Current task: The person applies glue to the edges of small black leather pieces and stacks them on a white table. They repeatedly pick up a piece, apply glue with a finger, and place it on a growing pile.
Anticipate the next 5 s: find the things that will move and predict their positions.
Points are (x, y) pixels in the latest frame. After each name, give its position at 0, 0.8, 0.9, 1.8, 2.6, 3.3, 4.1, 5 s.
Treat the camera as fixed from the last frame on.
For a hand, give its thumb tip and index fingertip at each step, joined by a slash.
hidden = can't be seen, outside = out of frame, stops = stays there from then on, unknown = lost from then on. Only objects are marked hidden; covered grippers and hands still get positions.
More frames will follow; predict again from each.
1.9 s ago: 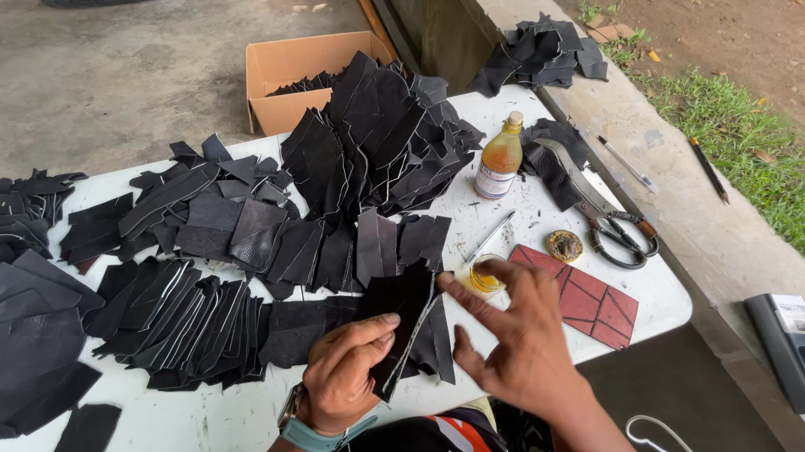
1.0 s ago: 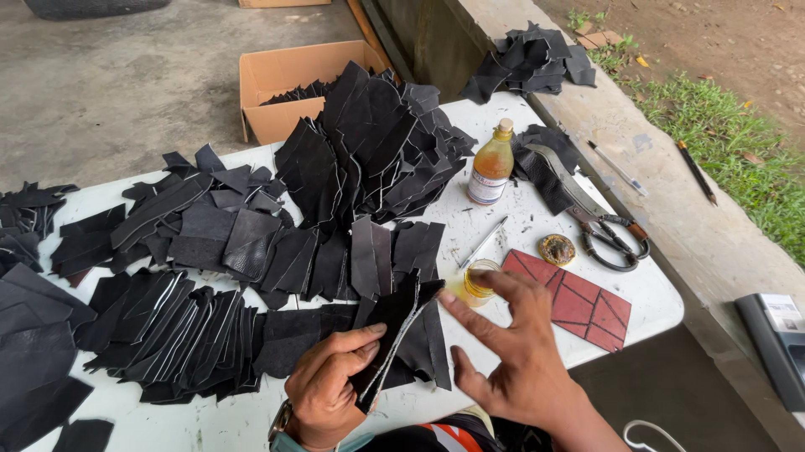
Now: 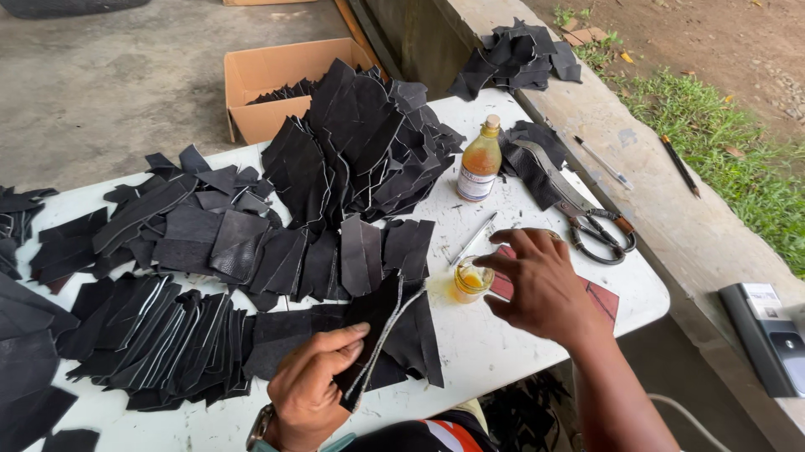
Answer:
small stack of black leather pieces: (375, 331) (398, 332) (395, 333) (383, 332) (384, 327) (383, 313) (296, 368) (274, 347)
left hand: (367, 343)/(350, 355) (389, 343)/(375, 354) (389, 342)/(375, 356) (377, 338)/(356, 349) (379, 335)/(362, 343) (380, 325)/(359, 331) (288, 365)/(297, 323) (223, 310)/(215, 303)
right hand: (495, 303)/(474, 260) (493, 370)/(463, 315) (471, 369)/(443, 315) (471, 346)/(453, 284) (434, 357)/(419, 300) (396, 398)/(377, 344) (345, 357)/(334, 342) (328, 369)/(336, 276)

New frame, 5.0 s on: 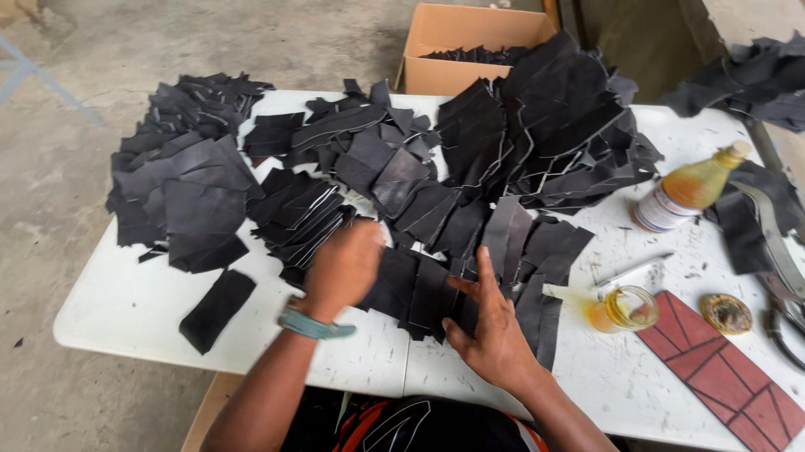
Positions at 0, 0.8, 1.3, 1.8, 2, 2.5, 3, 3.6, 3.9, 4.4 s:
stack of folded black leather pieces: hidden (253, 161) (550, 287) (590, 297) (595, 301) (571, 312) (559, 311) (544, 305) (560, 312) (577, 312)
left hand: (381, 237)/(377, 228) (236, 162)/(233, 160) (523, 281)/(527, 257) (571, 303)/(577, 287) (567, 301)/(571, 285) (550, 318)/(558, 309) (531, 312)/(542, 304) (518, 305)/(510, 290) (527, 311)/(517, 310) (556, 318)/(539, 314)
right hand: (449, 327)/(491, 247) (429, 344)/(446, 250) (564, 296)/(629, 213) (608, 290)/(703, 241) (626, 296)/(748, 259) (629, 295)/(686, 250) (620, 293)/(675, 264) (640, 314)/(675, 264) (639, 352)/(626, 310) (690, 384)/(684, 329)

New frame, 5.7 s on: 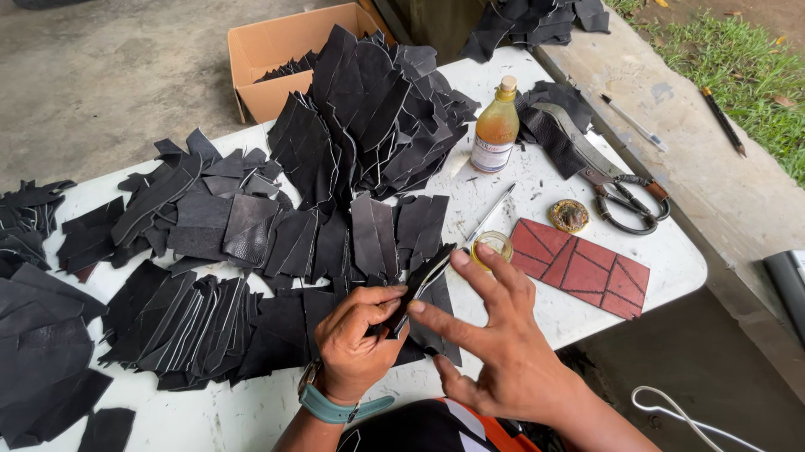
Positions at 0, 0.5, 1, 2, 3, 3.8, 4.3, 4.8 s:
stack of folded black leather pieces: (418, 289) (411, 289) (409, 291) (386, 288) (406, 288) (414, 290) (416, 296) (417, 302)
left hand: (411, 309)/(389, 310) (391, 305)/(380, 319) (390, 306)/(374, 328) (378, 302)/(373, 311) (395, 308)/(374, 312) (392, 312)/(374, 322) stops
right hand: (441, 370)/(413, 327) (434, 353)/(415, 300) (466, 297)/(468, 238) (477, 301)/(466, 251) (460, 327)/(448, 287) (520, 295)/(493, 259) (545, 308)/(520, 265) (495, 319)/(477, 257)

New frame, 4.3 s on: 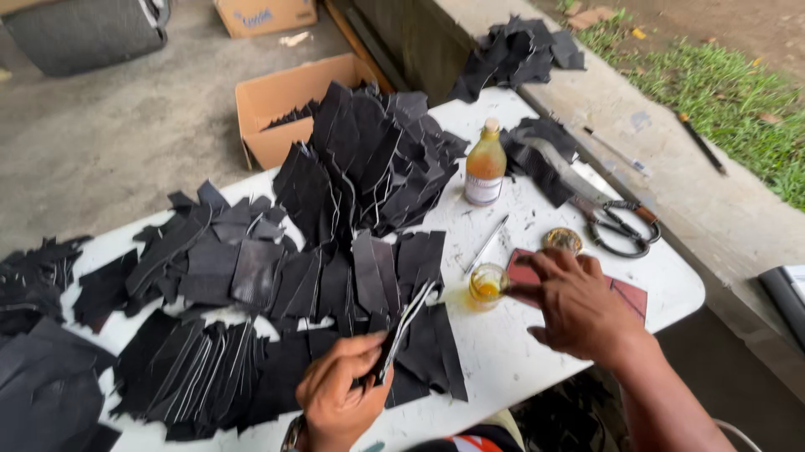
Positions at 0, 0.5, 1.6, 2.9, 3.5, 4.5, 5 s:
stack of folded black leather pieces: (402, 329) (403, 335) (400, 333) (396, 329) (418, 349) (400, 334) (396, 342)
left hand: (388, 346)/(366, 359) (386, 350)/(364, 363) (388, 351)/(364, 366) (376, 352)/(363, 372) (390, 351)/(378, 348) (366, 353)/(361, 364) (359, 354)/(347, 375)
right hand: (532, 332)/(505, 291) (477, 347)/(455, 289) (431, 375)/(422, 314) (413, 394)/(397, 349) (435, 367)/(461, 265) (396, 417)/(391, 361) (442, 338)/(446, 307)

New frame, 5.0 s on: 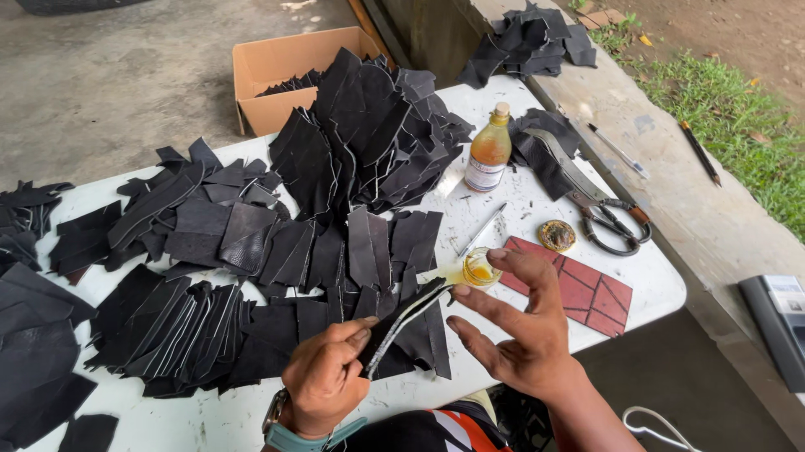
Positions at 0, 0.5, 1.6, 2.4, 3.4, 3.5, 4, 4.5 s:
stack of folded black leather pieces: (402, 321) (399, 325) (396, 318) (396, 314) (395, 321) (397, 322) (393, 323) (385, 322)
left hand: (363, 330)/(351, 350) (361, 328)/(350, 345) (363, 329)/(351, 349) (372, 324)/(354, 344) (361, 335)/(356, 350) (358, 337)/(352, 355) (362, 333)/(346, 353) (356, 332)/(336, 340)
right hand: (452, 321)/(461, 290) (443, 324)/(457, 284) (462, 331)/(468, 269) (420, 371)/(411, 320) (430, 353)/(423, 303) (447, 335)/(445, 282) (435, 358)/(426, 315) (495, 290)/(493, 275)

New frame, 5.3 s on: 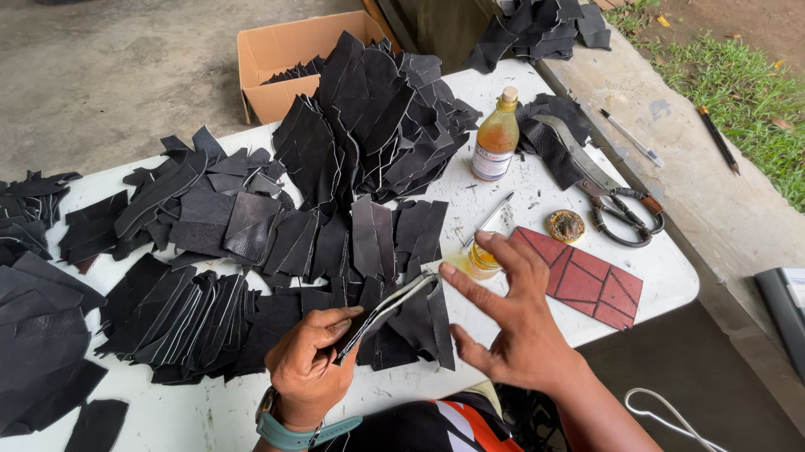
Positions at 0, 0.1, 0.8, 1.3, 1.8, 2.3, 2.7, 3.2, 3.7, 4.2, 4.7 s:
stack of folded black leather pieces: (387, 311) (388, 318) (179, 331) (197, 367) (227, 337) (250, 331) (331, 276) (356, 251) (372, 249) (414, 241) (434, 236)
small glass jar of yellow glue: (487, 256) (487, 256) (487, 256) (487, 256) (487, 256) (487, 256) (487, 256) (487, 256) (487, 256) (487, 256) (506, 264)
left hand: (361, 321)/(338, 331) (360, 321)/(336, 331) (147, 328)/(134, 319) (168, 362)/(160, 344) (205, 336)/(191, 326) (231, 325)/(228, 307) (325, 269)/(312, 245) (359, 243)/(353, 223) (374, 243)/(368, 223) (416, 229)/(416, 207) (437, 225)/(444, 202)
right hand: (463, 335)/(453, 276) (460, 331)/(452, 270) (454, 314)/(479, 232) (434, 328)/(448, 252) (426, 329)/(439, 254) (439, 291)/(464, 229) (431, 279)/(451, 214) (430, 262)/(442, 199) (443, 283)/(464, 221) (480, 281)/(549, 217) (488, 289)/(544, 223)

